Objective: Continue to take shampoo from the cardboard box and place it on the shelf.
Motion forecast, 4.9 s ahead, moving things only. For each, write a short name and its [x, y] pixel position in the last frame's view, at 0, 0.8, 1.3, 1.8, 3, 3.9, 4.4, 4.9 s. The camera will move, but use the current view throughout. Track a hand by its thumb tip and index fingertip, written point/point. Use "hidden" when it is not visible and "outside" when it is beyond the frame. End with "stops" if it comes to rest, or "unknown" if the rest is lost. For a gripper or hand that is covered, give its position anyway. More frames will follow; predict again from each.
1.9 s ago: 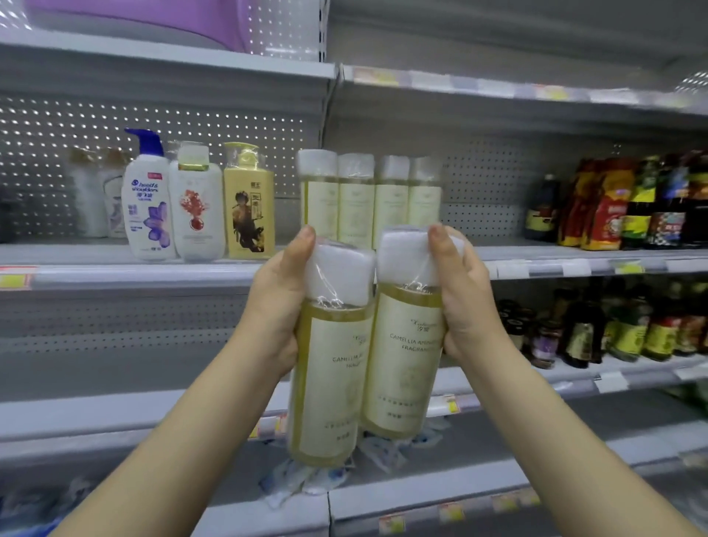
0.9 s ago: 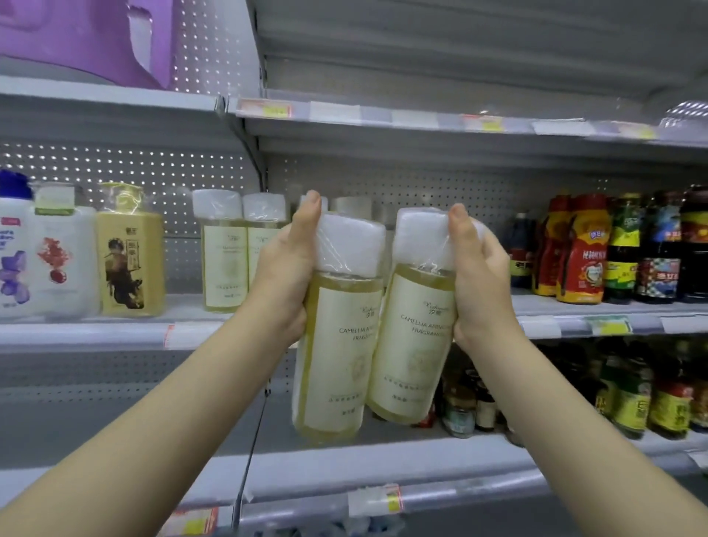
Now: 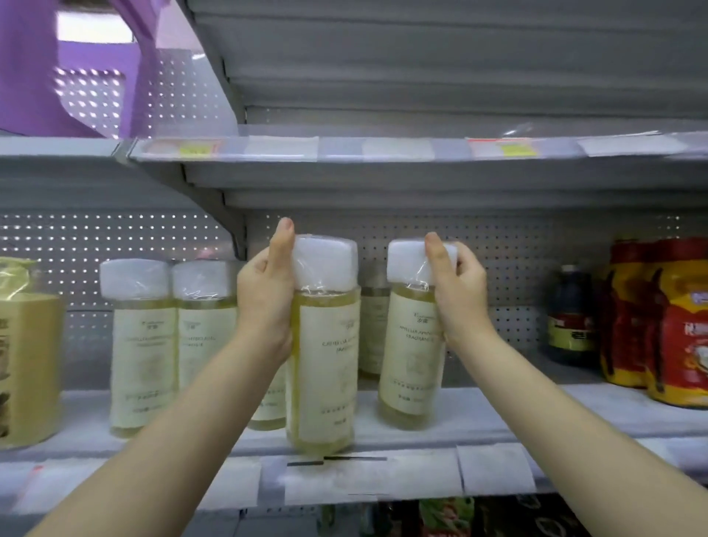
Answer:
pale yellow camellia shampoo bottle with white cap: [324, 343] [322, 348] [323, 349] [323, 347] [391, 341] stops
pale yellow camellia shampoo bottle with white cap: [414, 332] [391, 339] [383, 328] [382, 328] hidden hidden hidden hidden
left hand: [296, 211]/[299, 246] [289, 223]/[291, 252] [292, 226]/[296, 255] [292, 222]/[293, 257] [330, 281]/[344, 269] [332, 277]/[340, 271] [327, 288]/[341, 272] [263, 355]/[279, 312]
right hand: [428, 235]/[428, 259] [378, 358]/[395, 326] [364, 344]/[381, 316] [370, 336]/[403, 306] [379, 340]/[395, 314] [375, 362]/[385, 327] [372, 363]/[396, 317] [365, 352]/[397, 314]

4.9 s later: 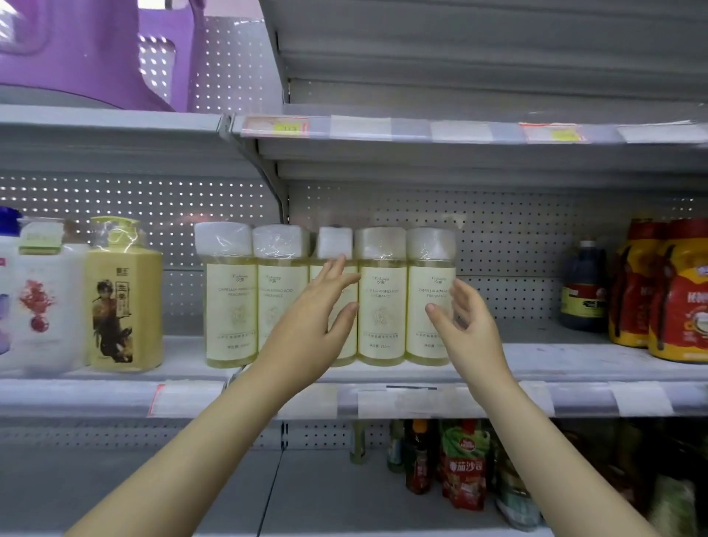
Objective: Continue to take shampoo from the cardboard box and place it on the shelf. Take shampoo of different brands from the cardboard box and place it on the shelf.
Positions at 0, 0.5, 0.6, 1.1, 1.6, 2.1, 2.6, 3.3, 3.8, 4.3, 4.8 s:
left hand: [357, 300]/[363, 267] [318, 331]/[324, 283] [320, 347]/[326, 299] outside unknown
right hand: [427, 303]/[450, 274] [426, 314]/[425, 290] [449, 339]/[437, 309] outside outside outside unknown

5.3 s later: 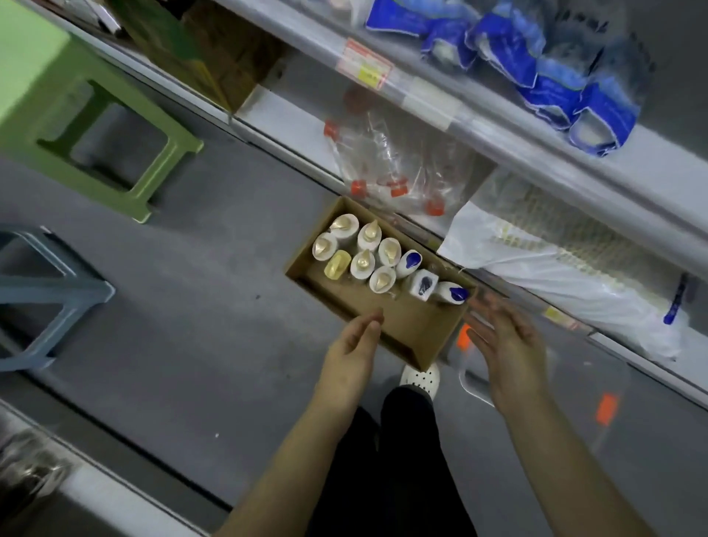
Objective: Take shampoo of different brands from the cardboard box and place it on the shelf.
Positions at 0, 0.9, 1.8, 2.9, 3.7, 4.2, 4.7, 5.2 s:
white Head & Shoulders bottle with blue pump: [450, 293] [450, 293] [451, 299] [389, 321] [374, 316] [294, 280] hidden hidden
pale yellow camellia shampoo bottle with white cap: [423, 286] [423, 286] [423, 286] [421, 286] [423, 299] [569, 258] hidden hidden
left hand: [375, 317]/[384, 306] [414, 309]/[415, 305] [416, 321]/[410, 308] [402, 324]/[386, 309] [394, 317]/[369, 303] [242, 259]/[178, 220] unknown
right hand: [487, 307]/[480, 297] [454, 303]/[459, 289] [464, 307]/[460, 294] [432, 304]/[419, 275] [432, 308]/[446, 283] unknown

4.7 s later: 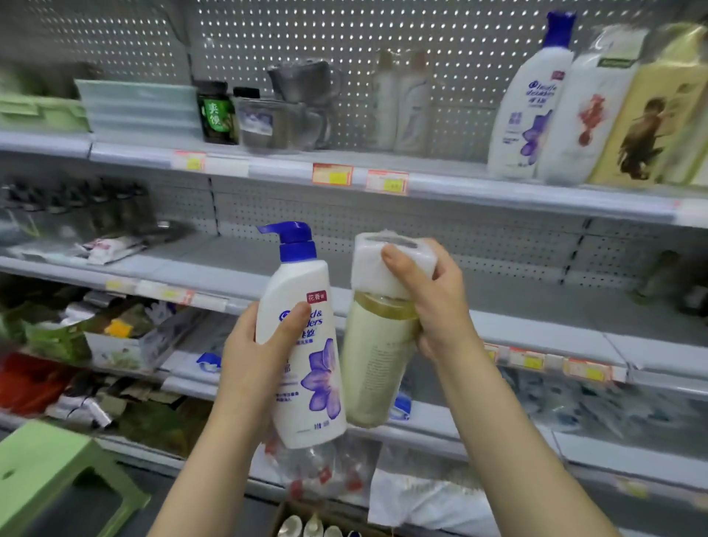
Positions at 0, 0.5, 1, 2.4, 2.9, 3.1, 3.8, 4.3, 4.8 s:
white Head & Shoulders bottle with blue pump: [301, 343] [512, 309] [602, 278] outside outside outside outside outside outside
pale yellow camellia shampoo bottle with white cap: [382, 330] [619, 307] outside outside outside outside outside outside outside
left hand: [311, 308]/[299, 313] [542, 268]/[496, 276] [640, 234]/[590, 244] outside outside outside outside outside outside
right hand: [384, 257]/[391, 250] [625, 213]/[608, 209] outside/[699, 170] unknown

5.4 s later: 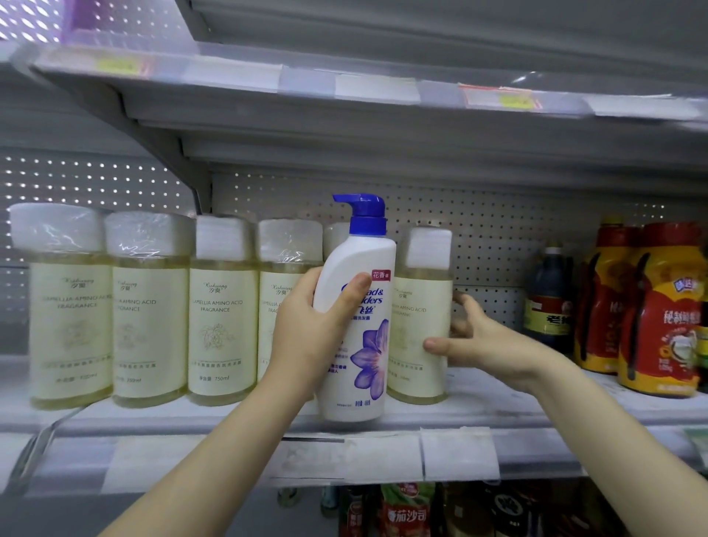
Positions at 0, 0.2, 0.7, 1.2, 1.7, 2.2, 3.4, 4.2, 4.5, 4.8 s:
pale yellow camellia shampoo bottle with white cap: [420, 317] [423, 315] [423, 312] [423, 308] [414, 300] [407, 295] [398, 287] [400, 280] stops
left hand: [364, 276]/[355, 276] [365, 276]/[354, 276] [373, 270]/[354, 270] [373, 277]/[344, 272] [380, 275]/[348, 274] [376, 278]/[350, 273] [375, 281]/[353, 273] [373, 279]/[350, 276] [372, 277]/[349, 277] [354, 267]/[348, 278]
right hand: [421, 346]/[437, 287] [402, 347]/[420, 309] [401, 356]/[423, 311] [401, 351]/[416, 316] [395, 337]/[407, 308] [381, 330]/[398, 304] [372, 317]/[381, 306] [388, 308]/[397, 289] [398, 323]/[387, 318] [383, 337]/[372, 312]

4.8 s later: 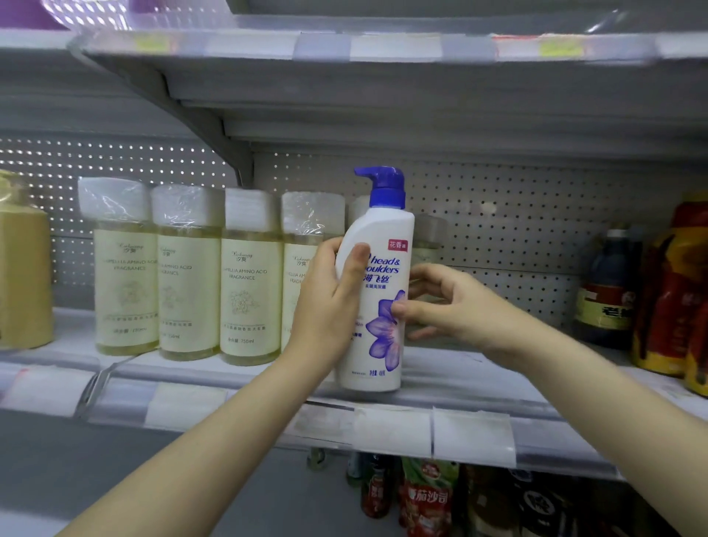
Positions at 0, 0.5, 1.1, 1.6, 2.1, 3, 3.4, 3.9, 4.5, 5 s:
white Head & Shoulders bottle with blue pump: [375, 289] [263, 268] outside outside outside outside outside outside outside outside
left hand: [367, 238]/[364, 251] [236, 213]/[249, 222] outside outside outside outside outside outside outside outside
right hand: [393, 311]/[389, 287] [283, 282]/[280, 251] outside outside outside outside outside outside outside outside

